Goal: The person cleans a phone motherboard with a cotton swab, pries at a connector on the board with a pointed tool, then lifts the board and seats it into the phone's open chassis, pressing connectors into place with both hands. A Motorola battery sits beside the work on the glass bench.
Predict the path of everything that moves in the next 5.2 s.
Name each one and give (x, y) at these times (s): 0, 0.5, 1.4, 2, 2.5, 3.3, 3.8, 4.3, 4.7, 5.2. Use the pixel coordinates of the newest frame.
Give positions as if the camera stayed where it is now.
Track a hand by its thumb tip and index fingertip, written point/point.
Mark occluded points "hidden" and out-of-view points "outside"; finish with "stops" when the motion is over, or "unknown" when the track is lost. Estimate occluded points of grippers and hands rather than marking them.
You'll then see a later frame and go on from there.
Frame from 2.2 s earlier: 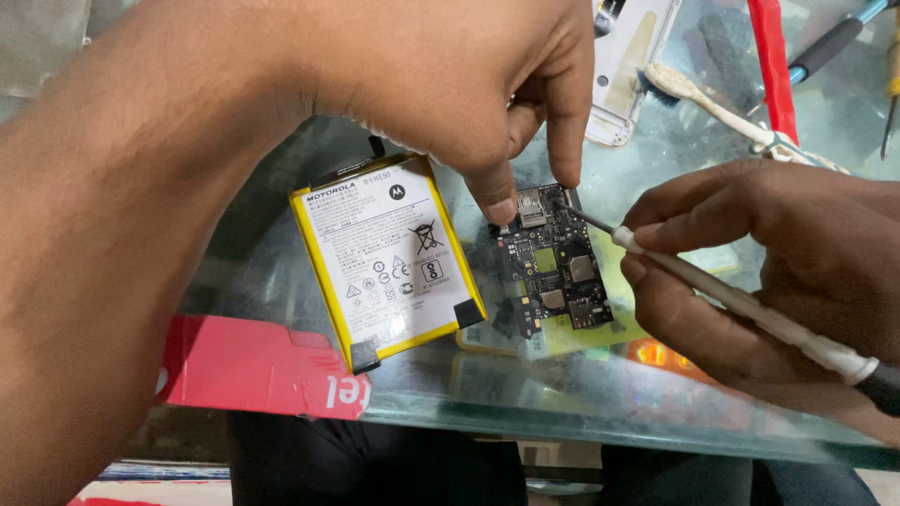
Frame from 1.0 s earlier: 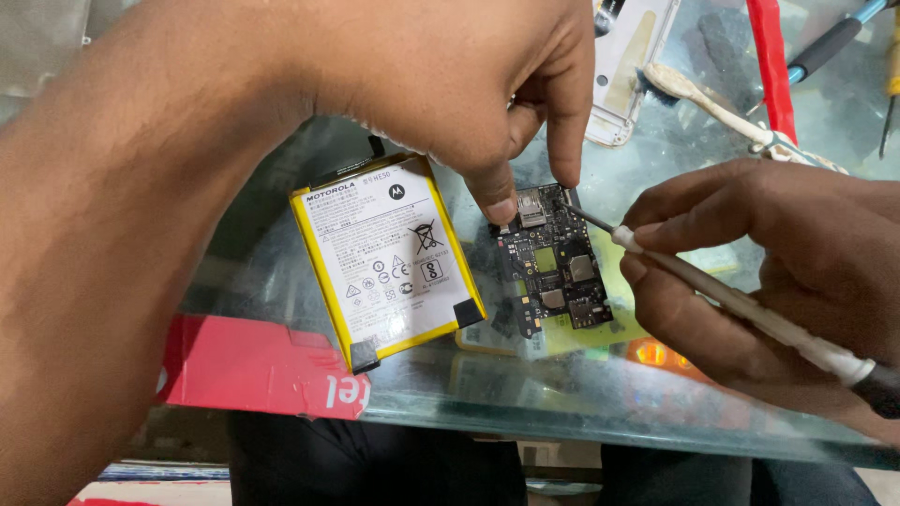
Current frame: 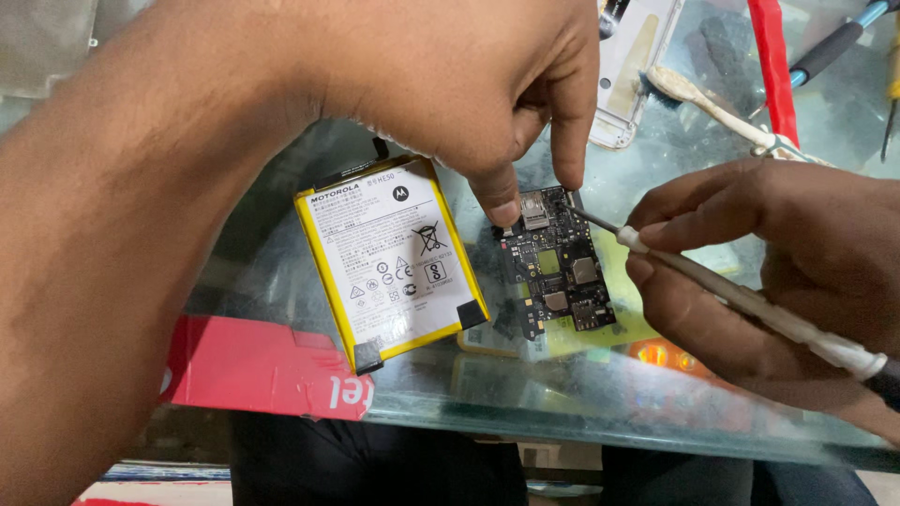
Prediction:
white precision screwdriver with black cap: (748, 302) (748, 304) (750, 295) (748, 296) (744, 302) (743, 299) (750, 303) (768, 281) (772, 279) (775, 273)
left hand: (495, 222)/(552, 177) (490, 222)/(553, 174) (493, 222)/(547, 177) (495, 225)/(549, 177) (497, 220)/(551, 178) (495, 222)/(549, 177) (489, 211)/(547, 173) (485, 225)/(560, 169) (564, 174)/(566, 159) (564, 151)/(582, 149)
right hand: (659, 251)/(686, 223) (639, 258)/(664, 234) (650, 250)/(671, 218) (649, 254)/(662, 239) (647, 254)/(667, 233) (651, 256)/(678, 235) (650, 248)/(672, 224) (670, 228)/(717, 209) (678, 218)/(730, 195) (677, 215)/(705, 202)

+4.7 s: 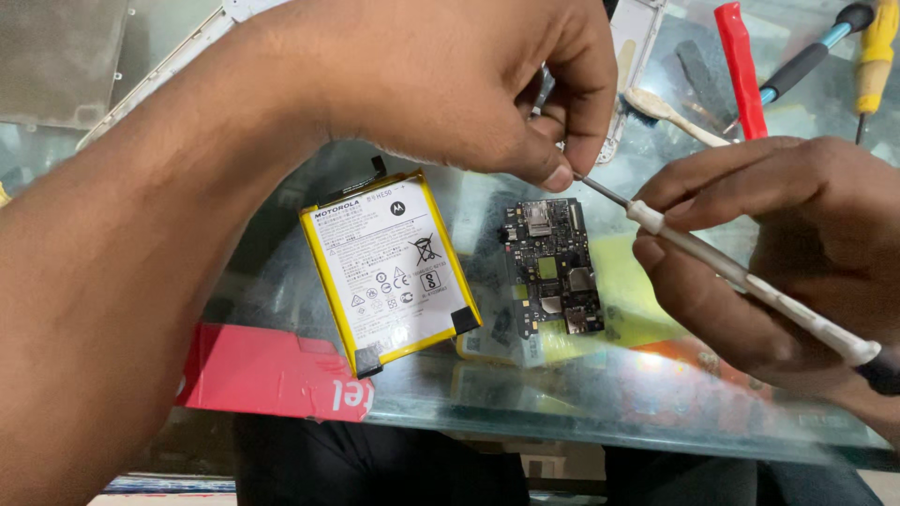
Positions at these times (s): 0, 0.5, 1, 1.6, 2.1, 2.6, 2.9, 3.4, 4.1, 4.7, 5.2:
black phone motherboard: (551, 267) (551, 267) (551, 267) (551, 267) (552, 268) (554, 266) (554, 267) (553, 267) (549, 267) (546, 269) (534, 284)
white precision screwdriver with black cap: (752, 284) (756, 278) (755, 292) (749, 294) (750, 307) (738, 297) (748, 299) (746, 296) (732, 313) (734, 302) (738, 301)
left hand: (554, 188)/(556, 173) (553, 166)/(570, 164) (540, 176)/(544, 150) (533, 199)/(501, 176) (510, 230)/(561, 182) (504, 226)/(545, 187) (501, 224)/(542, 188) (503, 222)/(534, 190) (502, 222)/(538, 189) (499, 230)/(570, 200) (490, 235)/(552, 194)
right hand: (664, 227)/(709, 205) (663, 225)/(689, 212) (663, 252)/(674, 245) (664, 252)/(687, 219) (646, 244)/(675, 225) (669, 247)/(659, 259) (662, 247)/(646, 252) (669, 275)/(681, 251) (657, 290)/(665, 270) (660, 272)/(674, 250) (620, 274)/(632, 242)

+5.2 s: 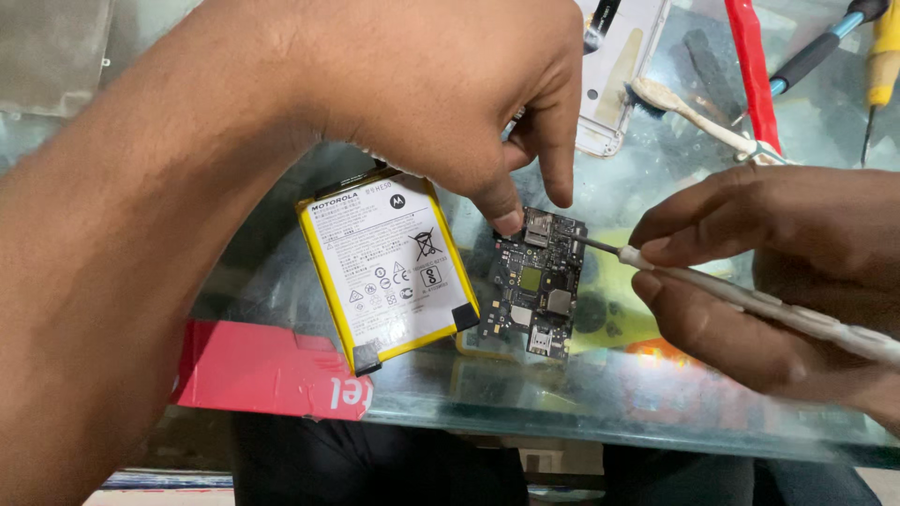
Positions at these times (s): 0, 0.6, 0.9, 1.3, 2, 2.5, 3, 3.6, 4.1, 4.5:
black phone motherboard: (536, 280) (536, 249) (541, 243) stops
white precision screwdriver with black cap: (744, 298) (757, 275) (750, 303) (753, 308) (754, 312) (748, 310) stops
left hand: (491, 229)/(554, 188) (471, 189)/(549, 184) (483, 223)/(552, 179) (485, 224)/(539, 178) (488, 215)/(528, 185) (502, 221)/(535, 183) (483, 223)/(536, 185) stops
right hand: (624, 269)/(636, 237) (664, 248)/(688, 210) (663, 261)/(682, 232) (646, 274)/(685, 245) (645, 273)/(685, 249) (656, 264)/(690, 246) (668, 306)/(688, 288) (661, 271)/(688, 242) (661, 273)/(690, 247) (651, 304)/(671, 285)

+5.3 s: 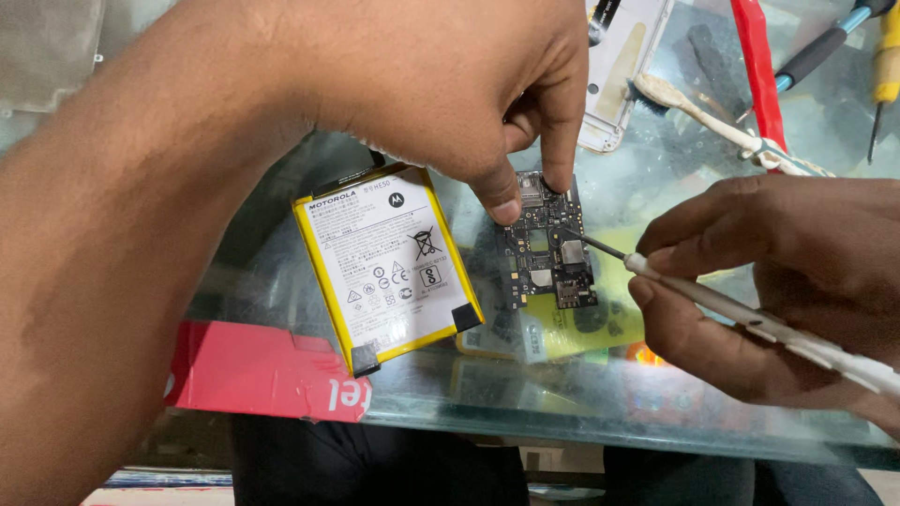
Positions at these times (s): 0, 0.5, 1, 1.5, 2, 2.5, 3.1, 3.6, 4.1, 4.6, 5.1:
black phone motherboard: (546, 240) (551, 229) (550, 230) (551, 230) (551, 227) (550, 228) (551, 227) (551, 226) (555, 228) stops
white precision screwdriver with black cap: (748, 315) (750, 293) (741, 306) (726, 323) (739, 288) (747, 250) (738, 288) (663, 350) (740, 313) (735, 311) (748, 302)
left hand: (499, 217)/(539, 183) (502, 214)/(548, 172) (493, 212)/(547, 170) (499, 208)/(550, 169) (497, 206)/(552, 162) (498, 212)/(556, 169) (499, 205)/(545, 161) (509, 203)/(553, 158) (502, 208)/(550, 164) (493, 206)/(538, 165) (500, 204)/(547, 162)
right hand: (652, 292)/(671, 266) (663, 261)/(679, 233) (644, 273)/(616, 260) (604, 244)/(589, 231) (629, 251)/(641, 235) (656, 245)/(673, 236) (639, 263)/(653, 238) (581, 328)/(593, 296) (669, 284)/(676, 275) (647, 262)/(665, 243) (646, 257)/(666, 239)

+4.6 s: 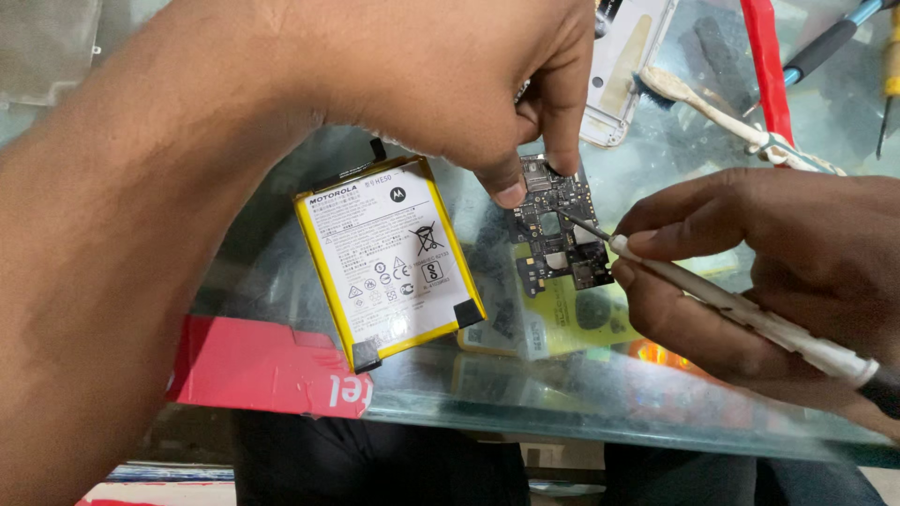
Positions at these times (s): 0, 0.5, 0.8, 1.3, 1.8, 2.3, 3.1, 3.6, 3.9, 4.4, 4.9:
white precision screwdriver with black cap: (740, 308) (752, 299) (745, 299) (753, 289) (744, 296) (751, 290) (747, 294) (749, 291) (750, 289) (750, 301) (754, 291)
right hand: (651, 259)/(669, 239) (650, 253)/(670, 235) (650, 252)/(670, 238) (644, 241)/(674, 228) (653, 246)/(664, 232) (661, 246)/(672, 232) (649, 249)/(666, 234) (650, 250)/(667, 236) (651, 257)/(671, 238) (647, 260)/(671, 241) (641, 262)/(667, 242)

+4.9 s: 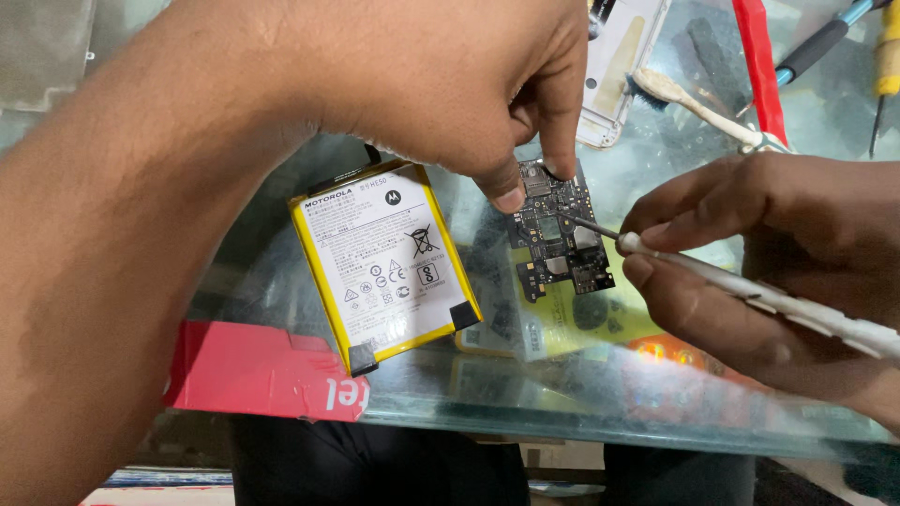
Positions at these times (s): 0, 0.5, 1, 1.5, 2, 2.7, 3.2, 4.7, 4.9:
white precision screwdriver with black cap: (750, 291) (746, 293) (747, 293) (749, 285) (749, 281) (744, 292) (749, 281) (750, 257) (748, 269)
right hand: (637, 262)/(663, 243) (629, 259)/(654, 239) (641, 260)/(665, 248) (647, 255)/(672, 243) (654, 248)/(677, 237) (631, 237)/(623, 286) (666, 253)/(688, 242) (661, 250)/(679, 234) (640, 249)/(658, 229)

